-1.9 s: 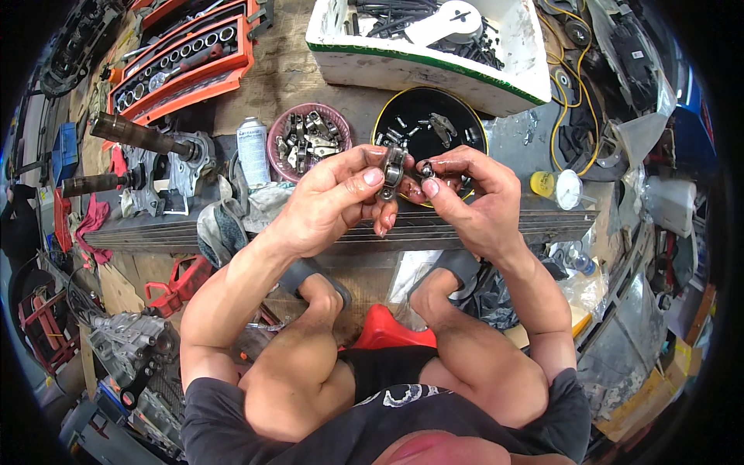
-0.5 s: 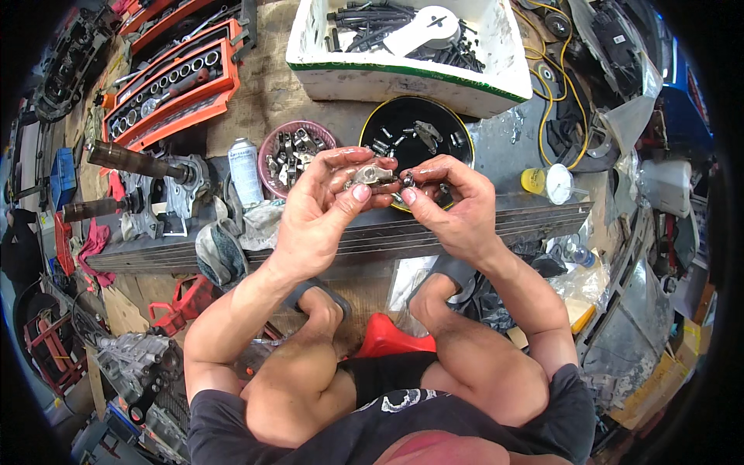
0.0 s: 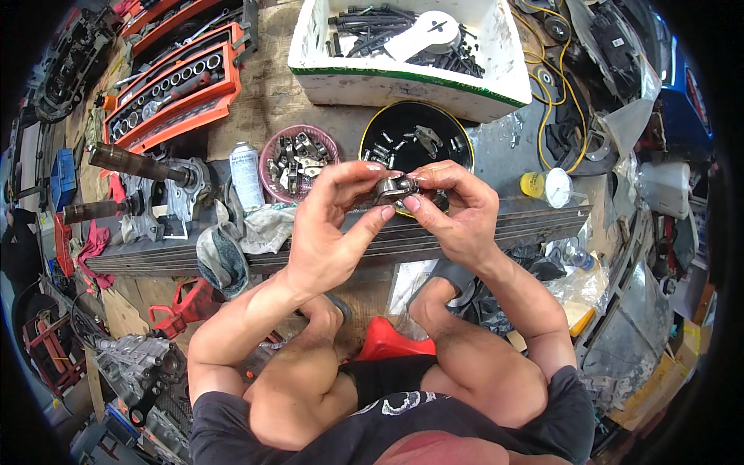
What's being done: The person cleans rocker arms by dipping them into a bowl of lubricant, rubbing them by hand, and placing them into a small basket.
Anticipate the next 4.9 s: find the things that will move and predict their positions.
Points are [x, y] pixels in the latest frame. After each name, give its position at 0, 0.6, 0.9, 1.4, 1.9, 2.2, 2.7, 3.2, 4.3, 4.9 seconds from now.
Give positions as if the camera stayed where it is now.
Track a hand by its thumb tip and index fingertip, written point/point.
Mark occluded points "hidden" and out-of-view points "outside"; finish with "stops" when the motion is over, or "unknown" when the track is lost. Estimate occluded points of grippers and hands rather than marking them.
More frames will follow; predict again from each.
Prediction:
metal rocker arm: [394, 188] [402, 212] [400, 208] [381, 193] [382, 187] [380, 189] [387, 201] [389, 212] [384, 220] [392, 229]
small steel lash adjuster: [415, 187] [415, 210] [411, 207] [394, 188] [389, 195] [391, 207] [390, 223] [390, 233] [399, 220] [407, 228]
left hand: [386, 214]/[375, 172] [387, 221]/[391, 198] [386, 221]/[389, 197] [380, 209]/[383, 173] [374, 197]/[381, 173] [369, 198]/[378, 179] [380, 207]/[392, 187] [379, 220]/[392, 197] [374, 230]/[373, 202] [378, 238]/[384, 211]
right hand: [407, 202]/[414, 182] [411, 222]/[414, 199] [407, 222]/[412, 199] [400, 202]/[398, 184] [397, 194]/[389, 196] [400, 192]/[389, 199] [402, 216]/[409, 195] [404, 228]/[406, 206] [398, 232]/[395, 200] [406, 233]/[407, 210]

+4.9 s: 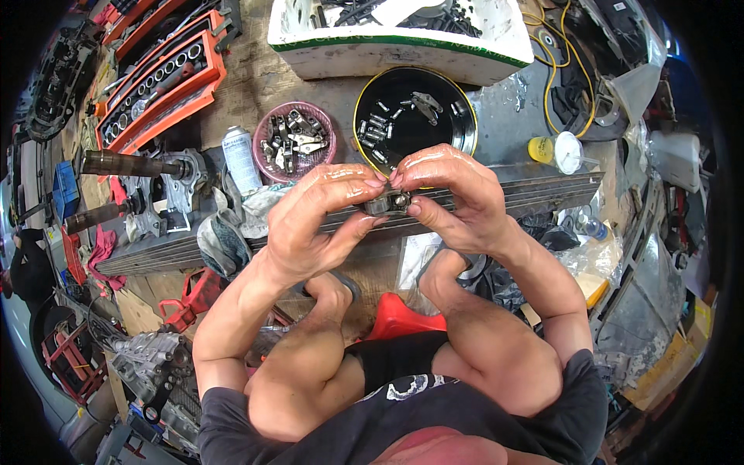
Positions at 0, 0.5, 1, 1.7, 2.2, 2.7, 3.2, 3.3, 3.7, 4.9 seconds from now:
metal rocker arm: [385, 203] [384, 199] [372, 166] [377, 171] [405, 182] [421, 159] [433, 143] [434, 141] stops
small steel lash adjuster: [402, 201] [401, 197] [392, 177] [406, 177] hidden hidden hidden hidden hidden hidden
left hand: [373, 213]/[374, 184] [376, 210]/[374, 183] [370, 178]/[368, 154] [371, 187]/[370, 154] [381, 201]/[375, 178] [341, 167]/[335, 155] [338, 170]/[336, 157] [339, 169]/[337, 157] [338, 168]/[336, 156] [307, 158]/[303, 148]
right hand: [403, 207]/[400, 181] [403, 205]/[400, 181] [394, 201]/[388, 144] [397, 190]/[393, 149] [419, 184]/[421, 178] [455, 134]/[458, 132] [456, 138]/[457, 137] [455, 140]/[456, 138] [465, 123]/[461, 118] [443, 124]/[454, 119]

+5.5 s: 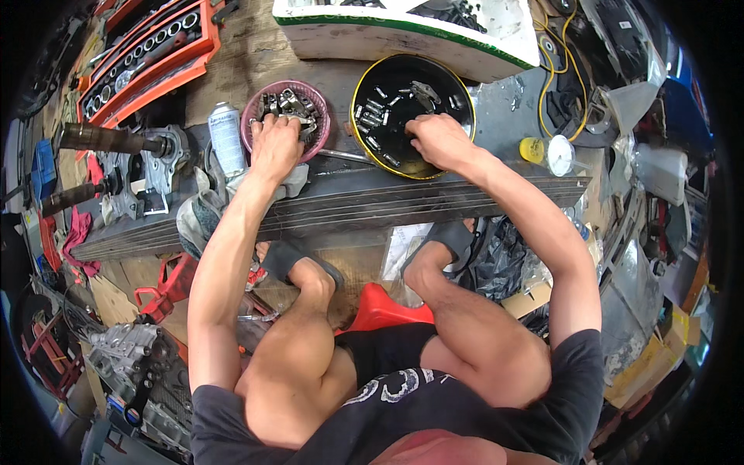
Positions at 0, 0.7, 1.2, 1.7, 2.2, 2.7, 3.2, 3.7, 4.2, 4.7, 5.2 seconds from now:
small steel lash adjuster: hidden [400, 131] [407, 118] [403, 137] [391, 159] [416, 146] [425, 141] [416, 155] [429, 160] stops
metal rocker arm: hidden hidden hidden hidden hidden hidden hidden [291, 109] [397, 168] [404, 170] [408, 173]
left hand: [299, 145]/[296, 130] [290, 137]/[286, 125] [352, 135]/[345, 118] [395, 152]/[392, 130] [375, 171]/[379, 154] [268, 113]/[265, 107] [313, 113]/[306, 93] [307, 107]/[290, 100] [386, 174]/[399, 148] [390, 178]/[397, 153] [404, 196]/[398, 161]
right hand: [414, 143]/[416, 134] [394, 143]/[399, 134] [417, 119]/[409, 107] [412, 146]/[398, 125] [397, 175]/[388, 148] [412, 160]/[406, 144] [425, 152]/[412, 143] [423, 168]/[403, 152] [424, 176]/[416, 152] [427, 171]/[422, 144] [428, 171]/[423, 145]

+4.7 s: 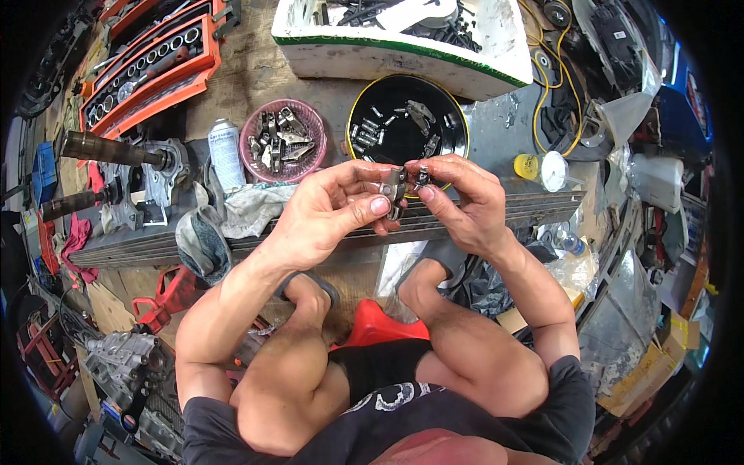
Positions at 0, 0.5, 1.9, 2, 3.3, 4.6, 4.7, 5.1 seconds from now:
small steel lash adjuster: [422, 177] [422, 182] [412, 180] [412, 180] [398, 184] [415, 191] stops
metal rocker arm: [396, 192] [400, 195] [389, 189] [389, 189] [377, 189] [387, 192] [389, 187] [395, 193]
left hand: [382, 200]/[390, 175] [396, 217]/[390, 183] [386, 198]/[380, 173] [386, 199]/[379, 173] [374, 195]/[373, 174] [388, 215]/[383, 181] [391, 210]/[385, 173] [391, 214]/[396, 177]
right hand: [419, 193]/[414, 166] [420, 193]/[415, 167] [411, 190]/[414, 171] [410, 190]/[414, 172] [405, 200]/[408, 175] [405, 197]/[418, 181] [406, 196]/[420, 179] [412, 199]/[424, 177]

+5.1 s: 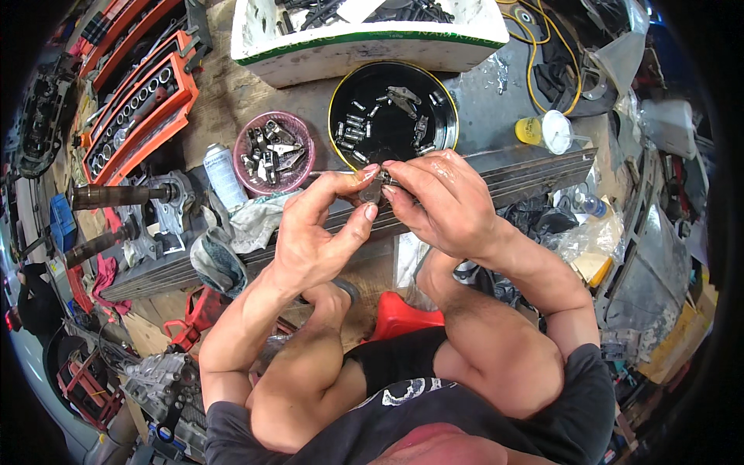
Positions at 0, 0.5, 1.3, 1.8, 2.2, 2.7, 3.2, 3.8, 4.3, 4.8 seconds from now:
small steel lash adjuster: [387, 178] [383, 176] [380, 188] [387, 206] [387, 209] [389, 209] [391, 171] [395, 174] [400, 193] [399, 176]
metal rocker arm: [372, 188] [369, 180] [352, 180] [364, 194] [365, 196] [365, 195] [362, 164] [362, 168] [371, 181] [377, 182]
left hand: [371, 210]/[369, 172] [363, 201]/[360, 160] [347, 199]/[347, 158] [354, 204]/[368, 170] [355, 207]/[368, 173] [355, 206]/[368, 172] [355, 175]/[365, 159] [358, 176]/[364, 159] [367, 193]/[377, 168] [370, 196]/[376, 167]
right hand: [389, 192]/[393, 167] [390, 186]/[387, 161] [384, 222]/[374, 165] [385, 248]/[369, 175] [387, 245]/[370, 179] [388, 243]/[370, 179] [393, 196]/[392, 142] [397, 193]/[392, 156] [397, 224]/[387, 159] [391, 188]/[387, 166]

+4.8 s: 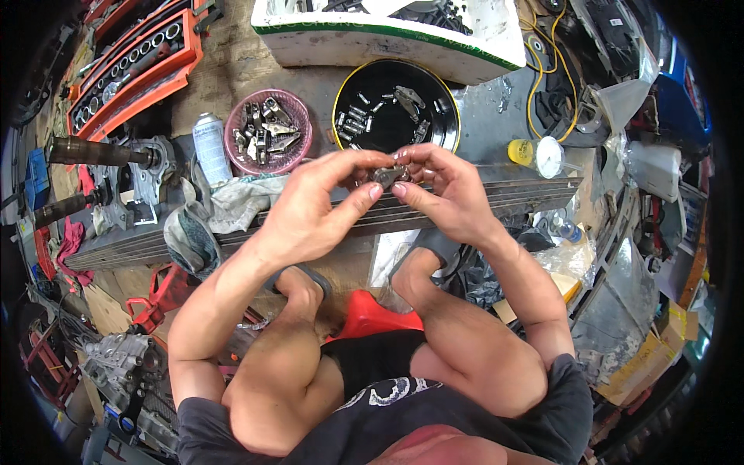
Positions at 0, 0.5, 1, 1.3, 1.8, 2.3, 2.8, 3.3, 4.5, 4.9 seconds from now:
metal rocker arm: [387, 176] [395, 108] [381, 87] [391, 85] stops
small steel lash adjuster: hidden hidden hidden hidden hidden hidden hidden hidden [375, 129] [389, 122]
left hand: [375, 190]/[384, 162] [350, 163]/[348, 143] [327, 158]/[325, 144] [306, 152]/[304, 138] [265, 141]/[260, 135] [285, 153]/[278, 140] [279, 147]/[269, 139] [286, 153]/[279, 148] [364, 140]/[364, 119] [299, 116]/[295, 95]
right hand: [396, 185]/[394, 162] [395, 118]/[397, 121] [378, 88]/[386, 91] [405, 85]/[413, 85] [390, 118]/[387, 103] [386, 121]/[377, 106] [392, 112]/[387, 106] [392, 122]/[389, 118] [381, 138]/[373, 124] [387, 138]/[379, 120]

